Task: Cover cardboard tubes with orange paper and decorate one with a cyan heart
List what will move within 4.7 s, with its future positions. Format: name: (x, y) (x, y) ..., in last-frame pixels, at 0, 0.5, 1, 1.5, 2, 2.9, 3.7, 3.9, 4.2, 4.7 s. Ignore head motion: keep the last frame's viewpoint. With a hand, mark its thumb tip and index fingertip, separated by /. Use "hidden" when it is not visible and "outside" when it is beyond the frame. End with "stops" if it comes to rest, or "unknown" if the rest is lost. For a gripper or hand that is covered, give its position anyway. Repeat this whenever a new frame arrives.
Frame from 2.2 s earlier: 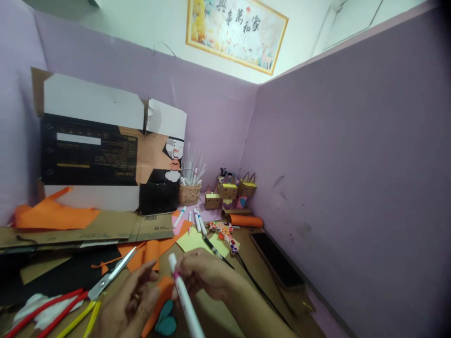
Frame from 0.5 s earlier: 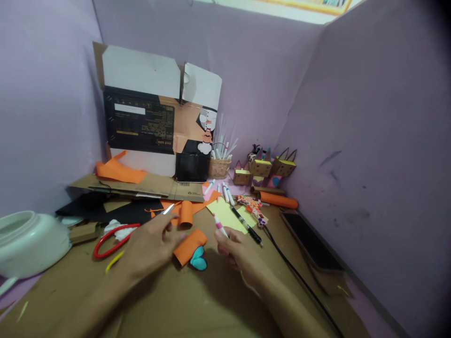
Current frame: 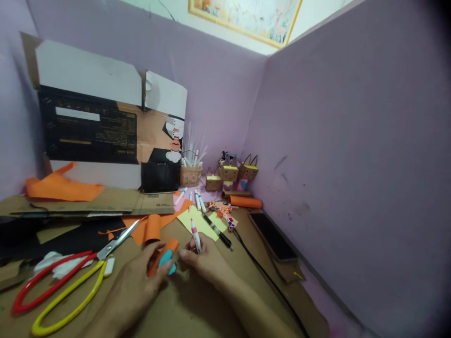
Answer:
white marker with pink band: (197, 239) (197, 250) (197, 241) (200, 242) (202, 243) (202, 247) (209, 240) (215, 236) (214, 234) (197, 251)
flattened orange paper-covered tube: (163, 257) (169, 261) (176, 264) (177, 273) (178, 265) (178, 261) (183, 246) (190, 240) (188, 242) (175, 260)
cyan paper heart: (168, 261) (165, 260) (180, 276) (180, 279) (173, 271) (169, 268) (176, 301) (182, 307) (179, 310) (170, 264)
left hand: (170, 257)/(167, 248) (174, 253)/(179, 245) (185, 274)/(177, 246) (184, 271)/(183, 270) (178, 265)/(181, 267) (176, 262)/(168, 259) (164, 267)/(167, 267) (179, 296)/(183, 300) (176, 294)/(180, 301) (165, 252)/(162, 262)
right hand: (180, 254)/(190, 248) (184, 238)/(190, 245) (173, 256)/(191, 247) (176, 252)/(196, 249) (181, 248)/(198, 244) (180, 250)/(199, 249) (188, 240)/(205, 245) (195, 233)/(210, 239) (193, 235)/(209, 240) (176, 250)/(193, 255)

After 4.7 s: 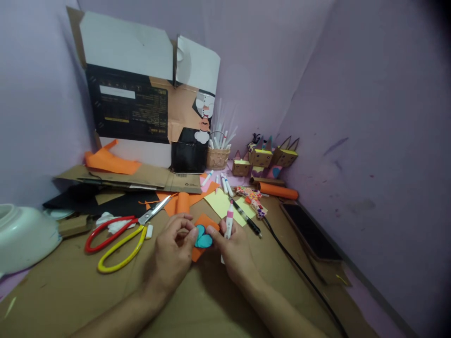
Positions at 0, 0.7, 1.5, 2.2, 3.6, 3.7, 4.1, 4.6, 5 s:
white marker with pink band: (228, 231) (231, 229) (229, 230) (236, 232) (231, 224) (232, 225) (238, 218) (229, 232) (229, 231)
flattened orange paper-covered tube: (204, 236) (207, 243) (201, 246) (202, 242) (203, 241) (203, 238) (194, 229) (206, 238) (207, 245)
cyan paper heart: (202, 238) (205, 241) (202, 242) hidden (203, 237) (206, 234) (216, 240) stops
left hand: (197, 227)/(194, 235) (210, 236)/(204, 235) (210, 243)/(207, 241) (196, 248)/(205, 243) (206, 240)/(208, 236) (206, 238)/(207, 229) (194, 233)/(193, 222) (206, 246)/(203, 229) (214, 245)/(212, 233)
right hand: (207, 227)/(223, 234) (208, 237)/(229, 232) (209, 244)/(226, 233) (212, 245)/(228, 243) (208, 234)/(225, 229) (210, 231)/(226, 227) (214, 227)/(221, 218) (204, 247)/(213, 231) (207, 244)/(223, 238)

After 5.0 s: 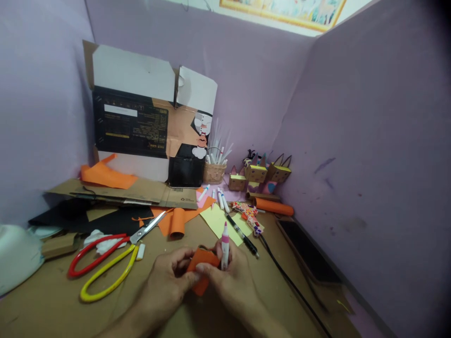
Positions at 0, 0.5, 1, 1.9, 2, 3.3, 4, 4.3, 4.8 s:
white marker with pink band: (225, 252) (234, 242) (223, 242) (230, 244) (231, 245) (228, 250) (225, 249) (223, 251) (234, 241)
flattened orange paper-covered tube: (202, 269) (204, 262) (182, 244) (203, 263) (203, 263) (198, 268) (200, 271) (199, 272) (192, 265)
cyan paper heart: (211, 261) (211, 259) (211, 258) (202, 261) (203, 261) (200, 263) (198, 264) (196, 264) (193, 260)
left hand: (209, 268)/(208, 254) (208, 270)/(207, 269) (187, 248)/(180, 253) (205, 271)/(205, 265) (204, 269)/(204, 265) (209, 266)/(205, 272) (208, 268)/(205, 275) (206, 268)/(202, 277) (203, 261)/(197, 268)
right hand: (202, 267)/(219, 260) (208, 252)/(227, 248) (217, 263)/(218, 252) (208, 253)/(216, 246) (211, 254)/(222, 252) (206, 247)/(222, 254) (202, 255)/(221, 259) (199, 256)/(218, 262) (232, 229)/(231, 219)

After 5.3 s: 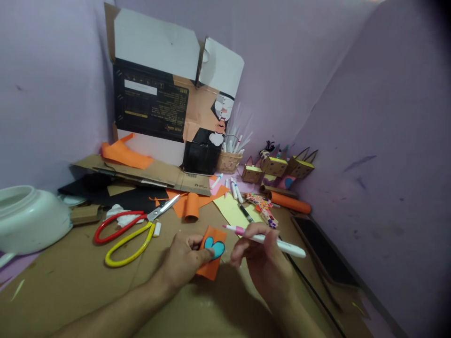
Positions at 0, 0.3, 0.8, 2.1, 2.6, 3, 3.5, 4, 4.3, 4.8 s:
white marker with pink band: (266, 240) (249, 243) (249, 242) (247, 254) (246, 253) (248, 249) (248, 247) (253, 249) (248, 249) (246, 247)
right hand: (268, 231)/(246, 235) (229, 238)/(223, 233) (228, 237)/(225, 235) (218, 244)/(219, 248) (218, 243)/(218, 246) (220, 238)/(220, 243) (221, 237)/(222, 242) (224, 239)/(227, 242) (222, 240)/(223, 243) (221, 239)/(222, 242)

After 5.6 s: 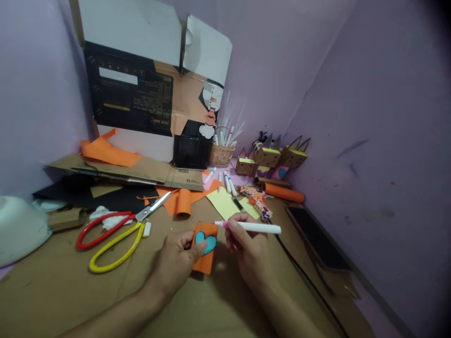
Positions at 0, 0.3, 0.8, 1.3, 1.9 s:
white marker with pink band: (249, 226) (248, 221) (252, 222) (254, 222) (241, 230)
flattened orange paper-covered tube: (204, 249) (205, 246) (192, 246) stops
left hand: (211, 240)/(205, 250) (211, 239)/(202, 252) (193, 225)/(185, 234) (144, 230)/(143, 234) (181, 235)/(185, 244)
right hand: (229, 220)/(230, 226) (235, 213)/(233, 220) (237, 214)/(235, 217) (236, 214)/(236, 217) (226, 225)/(223, 228)

